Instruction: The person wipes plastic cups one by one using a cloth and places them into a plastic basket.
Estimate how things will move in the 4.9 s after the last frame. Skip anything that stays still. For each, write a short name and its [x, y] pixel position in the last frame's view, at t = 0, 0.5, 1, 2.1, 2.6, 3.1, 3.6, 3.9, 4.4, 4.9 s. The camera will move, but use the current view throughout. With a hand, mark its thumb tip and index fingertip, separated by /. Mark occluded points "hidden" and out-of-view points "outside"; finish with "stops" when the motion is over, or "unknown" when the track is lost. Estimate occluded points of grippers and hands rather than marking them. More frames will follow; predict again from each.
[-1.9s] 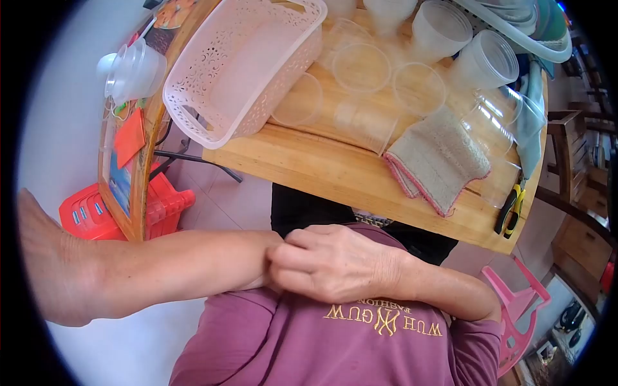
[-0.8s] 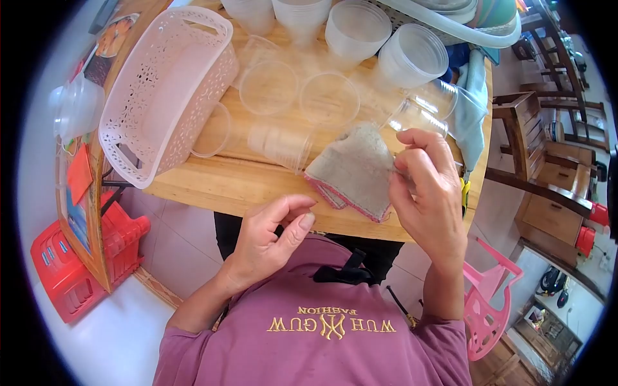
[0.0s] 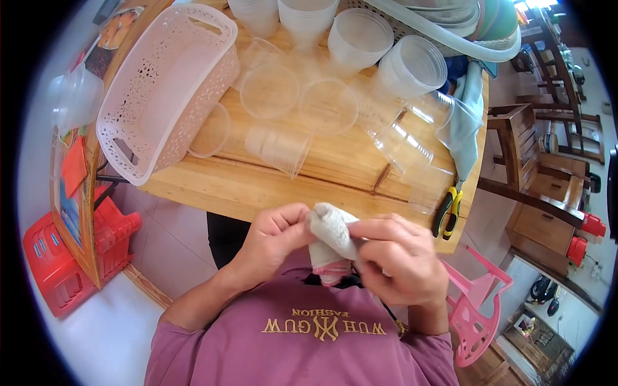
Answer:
beige cloth with pink trim: [333, 239] [339, 211] [401, 223] [386, 242] [405, 236] [370, 221] [361, 240] [363, 242] [364, 239] [437, 214]
clear plastic cup: [402, 148] [402, 148] [402, 148] [361, 211] [355, 224] [368, 225] [358, 235] [355, 236] [353, 242] [348, 215]
left hand: [317, 227]/[324, 228] [318, 231]/[322, 234] [342, 227]/[342, 208] [336, 204]/[324, 193] [328, 206]/[337, 193] [344, 226]/[346, 194] [337, 241]/[344, 197] [340, 244]/[333, 205] [342, 226]/[338, 233] [333, 236]/[327, 195]
right hand: [361, 259]/[370, 247] [352, 236]/[357, 207] [412, 235]/[411, 202] [407, 245]/[396, 225] [419, 252]/[412, 230] [367, 235]/[393, 196] [371, 258]/[366, 194] [360, 250]/[359, 201] [361, 247]/[375, 204] [450, 232]/[458, 182]

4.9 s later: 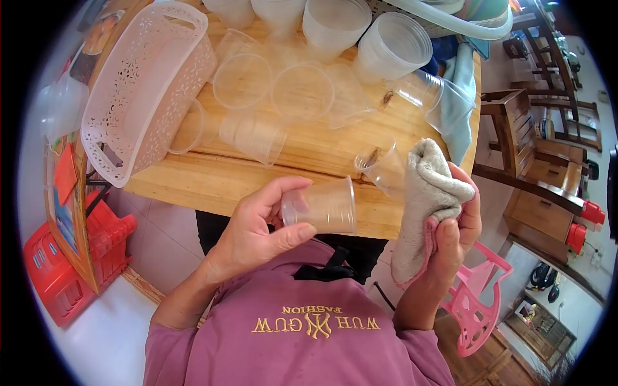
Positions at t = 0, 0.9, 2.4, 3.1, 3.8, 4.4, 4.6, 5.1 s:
beige cloth with pink trim: [427, 203] [356, 238] [424, 251] [442, 173] [402, 225] [412, 225] [351, 253] [338, 242]
clear plastic cup: [321, 207] [319, 224] hidden hidden hidden hidden hidden hidden
clear plastic cup: [383, 169] [383, 169] [383, 169] [383, 169] [347, 194] [332, 230] [323, 241] [322, 245]
left hand: [313, 229]/[308, 186] [310, 254]/[305, 186] [134, 69]/[133, 31] [354, 219]/[352, 162] [358, 249]/[332, 140] [344, 270]/[344, 188] [342, 275]/[348, 209] [343, 282]/[340, 226]
right hand: [441, 222]/[450, 166] [369, 249]/[356, 212] [448, 259]/[433, 218] [450, 177]/[463, 154] [390, 246]/[411, 199] [418, 245]/[426, 207] [376, 263]/[364, 248] [348, 246]/[348, 192]

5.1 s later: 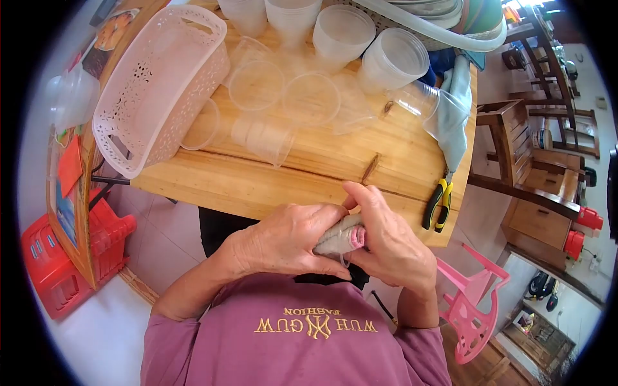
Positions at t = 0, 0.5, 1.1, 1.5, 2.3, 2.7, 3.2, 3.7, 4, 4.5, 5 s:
beige cloth with pink trim: [342, 237] [343, 230] [451, 214] [405, 194] [388, 217] [401, 186] [397, 186] [394, 189] [392, 188] stops
clear plastic cup: [326, 241] [330, 237] [334, 189] [346, 207] [336, 218] [308, 223] [125, 133] [102, 74] [107, 75] [119, 75] [130, 78]
left hand: [346, 276]/[343, 223] [353, 270]/[340, 225] [333, 212]/[345, 153] [323, 193]/[366, 169] [330, 190]/[351, 168] [289, 223]/[331, 164] [89, 172]/[145, 56] [109, 68]/[106, 37] [109, 67]/[107, 40] [120, 64]/[120, 40] [143, 77]/[134, 50]
right hand: [351, 242]/[351, 191] [355, 235]/[352, 195] [460, 231]/[464, 191] [399, 203]/[420, 175] [369, 238]/[399, 197] [398, 195]/[415, 174] [400, 184]/[409, 172] [398, 187]/[407, 170] [396, 184]/[405, 172] [393, 185]/[403, 171] [391, 184]/[401, 171]

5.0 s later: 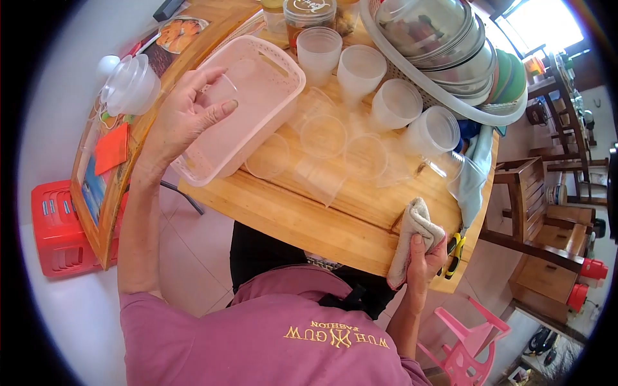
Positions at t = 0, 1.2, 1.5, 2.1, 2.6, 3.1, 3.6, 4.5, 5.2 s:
beige cloth with pink trim: [414, 235] [414, 236] [413, 236] [414, 235] [414, 236] [420, 242] [392, 252] [349, 272] [428, 240]
clear plastic cup: [217, 98] hidden hidden hidden [265, 94] stops
clear plastic cup: [267, 155] [267, 155] [267, 155] [267, 155] [267, 164] [264, 209] [346, 245] [337, 273] [346, 240]
left hand: [232, 103]/[220, 72] [240, 114]/[220, 134] [252, 109]/[250, 118] [239, 122]/[236, 109] [263, 188]/[261, 180] [262, 232]/[247, 213] [358, 296]/[336, 178] [353, 303]/[370, 233] [352, 273]/[358, 197]
right hand: [416, 233]/[425, 224] [415, 234]/[423, 225] [416, 234]/[423, 224] [414, 234]/[422, 225] [416, 236]/[424, 226] [425, 244]/[435, 229] [386, 264]/[397, 231] [351, 277]/[355, 255] [418, 251]/[449, 224]

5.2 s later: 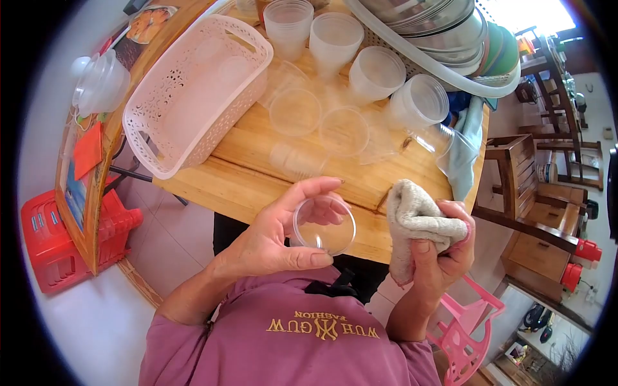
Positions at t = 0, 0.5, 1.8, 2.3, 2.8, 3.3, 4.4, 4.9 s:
beige cloth with pink trim: [417, 224] [366, 245] [395, 210] stops
clear plastic cup: [323, 226] [320, 215] [152, 107] [179, 94] hidden hidden hidden hidden
clear plastic cup: [296, 161] [296, 161] [296, 161] [296, 161] [296, 161] [296, 161] [296, 161] [295, 187]
left hand: [330, 265]/[335, 177] [303, 214]/[331, 165] [144, 95]/[153, 63] [187, 110]/[176, 62] [186, 111]/[178, 86] [176, 96]/[172, 75] [285, 204]/[304, 164] [282, 209]/[296, 167]
right hand: [406, 236]/[441, 205] [352, 255]/[380, 227] [396, 208]/[402, 199] stops

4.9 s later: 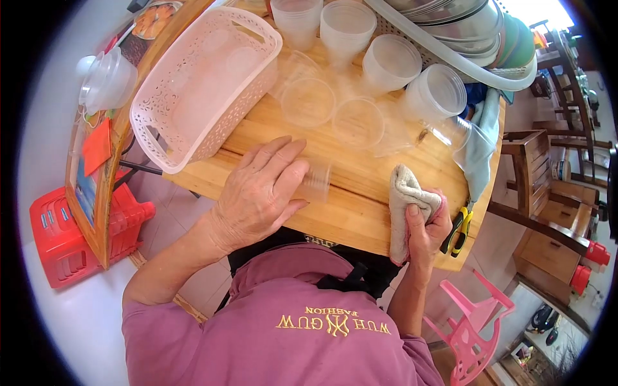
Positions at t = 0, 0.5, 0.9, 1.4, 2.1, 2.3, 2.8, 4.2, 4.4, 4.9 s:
beige cloth with pink trim: [408, 206] [381, 211] [346, 227] [332, 229] [332, 245] [363, 232] [401, 231] [392, 217] [399, 217] [353, 229]
clear plastic cup: [307, 180] [320, 196] [323, 222] [321, 232] [324, 210] [311, 220] [329, 238] [320, 217] [324, 211] [338, 232]
left hand: [294, 203]/[309, 160] [315, 216]/[328, 169] [331, 250]/[341, 205] [333, 264]/[323, 220] [313, 200]/[340, 196] [295, 197]/[336, 201] [334, 271]/[350, 212] [306, 224]/[333, 183] [333, 234]/[328, 182] [341, 257]/[347, 197]
right hand: [409, 204]/[417, 192] [381, 222]/[398, 197] [342, 238]/[357, 195] [335, 225]/[346, 175] [327, 260]/[365, 211] [351, 241]/[386, 201] [395, 243]/[424, 204] [399, 212]/[405, 196] [409, 210]/[411, 195] [360, 233]/[374, 198]

